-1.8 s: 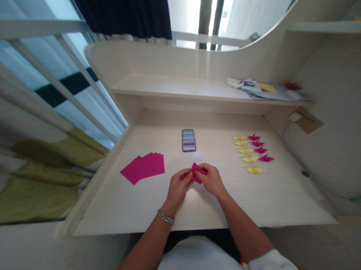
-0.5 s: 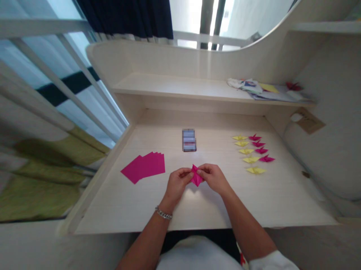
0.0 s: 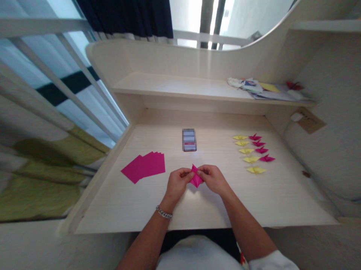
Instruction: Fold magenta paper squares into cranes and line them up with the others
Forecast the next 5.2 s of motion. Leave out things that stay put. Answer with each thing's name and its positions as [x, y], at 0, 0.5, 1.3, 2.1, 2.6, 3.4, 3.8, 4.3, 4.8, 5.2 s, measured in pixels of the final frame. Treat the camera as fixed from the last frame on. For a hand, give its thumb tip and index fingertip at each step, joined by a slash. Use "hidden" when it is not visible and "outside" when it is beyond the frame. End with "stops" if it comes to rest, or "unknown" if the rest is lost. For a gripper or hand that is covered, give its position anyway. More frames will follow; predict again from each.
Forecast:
partly folded magenta origami paper: [196, 176] [195, 177] [198, 184] [199, 184] [196, 175] [195, 174] [196, 176] [195, 171] [200, 173] [197, 173]
left hand: [196, 175]/[194, 172] [195, 173]/[195, 172] [199, 180]/[199, 181] [200, 180]/[200, 181] [197, 174]/[197, 170] [195, 173]/[194, 169] [194, 174]/[194, 172] [199, 177]/[195, 171] [199, 181]/[196, 172] [192, 172]/[189, 167]
right hand: [197, 172]/[195, 175] [196, 173]/[194, 175] [200, 172]/[199, 168] [200, 167]/[199, 165] [197, 171]/[197, 171] [197, 171]/[196, 170] [199, 173]/[197, 171] [198, 171]/[201, 169] [199, 170]/[204, 164] [200, 171]/[199, 167]

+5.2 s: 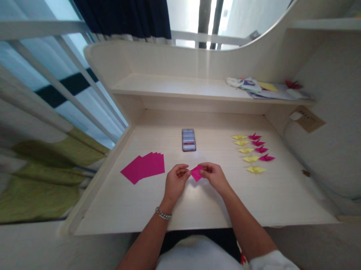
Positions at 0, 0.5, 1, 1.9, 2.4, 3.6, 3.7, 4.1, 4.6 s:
partly folded magenta origami paper: [197, 173] [197, 170] [195, 171] [195, 170] [195, 170] [192, 169] stops
right hand: [199, 171]/[198, 167] [199, 168]/[197, 167] [196, 171]/[195, 170] [197, 171]/[194, 169] [196, 170]/[194, 170] [197, 170]/[193, 169] [197, 170]/[193, 169] [197, 170]/[192, 169] [195, 175]/[190, 170]

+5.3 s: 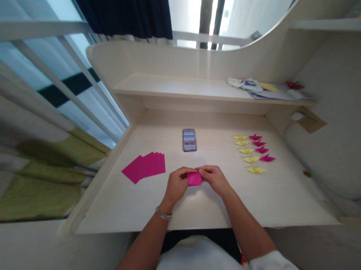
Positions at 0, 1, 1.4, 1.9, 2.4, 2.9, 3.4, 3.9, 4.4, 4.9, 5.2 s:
left hand: [193, 177]/[197, 173] [192, 172]/[195, 169] [193, 173]/[193, 168] [195, 172]/[195, 169] [195, 173]/[196, 171] [195, 175]/[196, 168] [195, 173]/[196, 169] [197, 175]/[198, 178] [194, 172]/[194, 169] [194, 172]/[195, 167] [191, 172]/[192, 164]

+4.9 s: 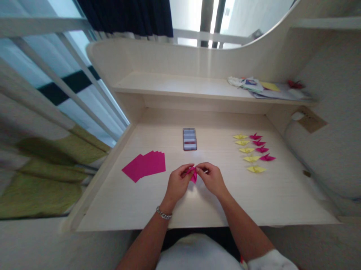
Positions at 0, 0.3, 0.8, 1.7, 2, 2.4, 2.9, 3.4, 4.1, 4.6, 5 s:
left hand: [194, 171]/[195, 166] [192, 171]/[193, 163] [189, 171]/[191, 162] [187, 171]/[190, 161] [189, 171]/[191, 161] [188, 172]/[189, 161] [188, 171]/[189, 161] [189, 171]/[189, 162] [191, 170]/[191, 162] [192, 170]/[192, 166] [192, 168]/[192, 165]
right hand: [198, 170]/[195, 169] [195, 170]/[198, 170] [195, 171]/[197, 172] [193, 177]/[197, 175] [196, 175]/[198, 173] [193, 178]/[196, 176] [194, 174]/[195, 174] [192, 175]/[193, 175] [194, 172]/[194, 170] [193, 175]/[193, 172] [193, 176]/[195, 172]

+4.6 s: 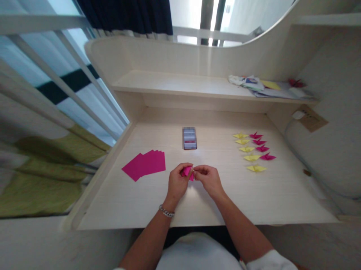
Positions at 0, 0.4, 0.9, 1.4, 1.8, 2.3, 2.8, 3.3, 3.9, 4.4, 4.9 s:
partly folded magenta origami paper: [189, 173] [189, 171] [190, 169] [190, 169] [190, 170] [194, 173] [195, 173] [197, 176] [198, 172] stops
left hand: [192, 169]/[192, 165] [192, 167]/[192, 164] [192, 166]/[193, 162] [193, 166]/[193, 162] [194, 166]/[194, 162] [198, 170]/[198, 163] [197, 175]/[194, 168] [199, 175]/[197, 171] [195, 172]/[195, 168] stops
right hand: [193, 174]/[193, 171] [193, 175]/[195, 171] [195, 174]/[195, 173] [193, 178]/[193, 179] [192, 177]/[193, 179] [200, 171]/[198, 165] [199, 172]/[196, 168] [199, 172]/[197, 171] [198, 168]/[197, 170] [198, 168]/[197, 172] [198, 168]/[196, 173]

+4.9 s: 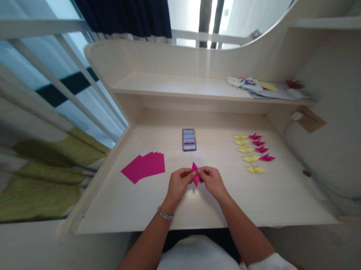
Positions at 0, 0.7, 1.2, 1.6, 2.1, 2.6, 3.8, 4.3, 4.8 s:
partly folded magenta origami paper: [196, 175] [199, 182] [199, 181] [200, 180] [198, 173] [198, 171] [199, 170] [198, 173] [196, 177]
left hand: [196, 174]/[195, 172] [200, 179]/[200, 180] [200, 180]/[200, 180] [201, 178]/[200, 180] [197, 174]/[195, 168] [198, 177]/[195, 170] [201, 182]/[201, 185] [196, 173]/[194, 169] [194, 175]/[193, 173]
right hand: [197, 170]/[195, 175] [197, 173]/[197, 173] [201, 166]/[199, 169] [200, 168]/[198, 171] [198, 171]/[196, 171] [198, 169]/[196, 168] [200, 167]/[198, 168] [198, 171]/[196, 169] [200, 175]/[198, 172]

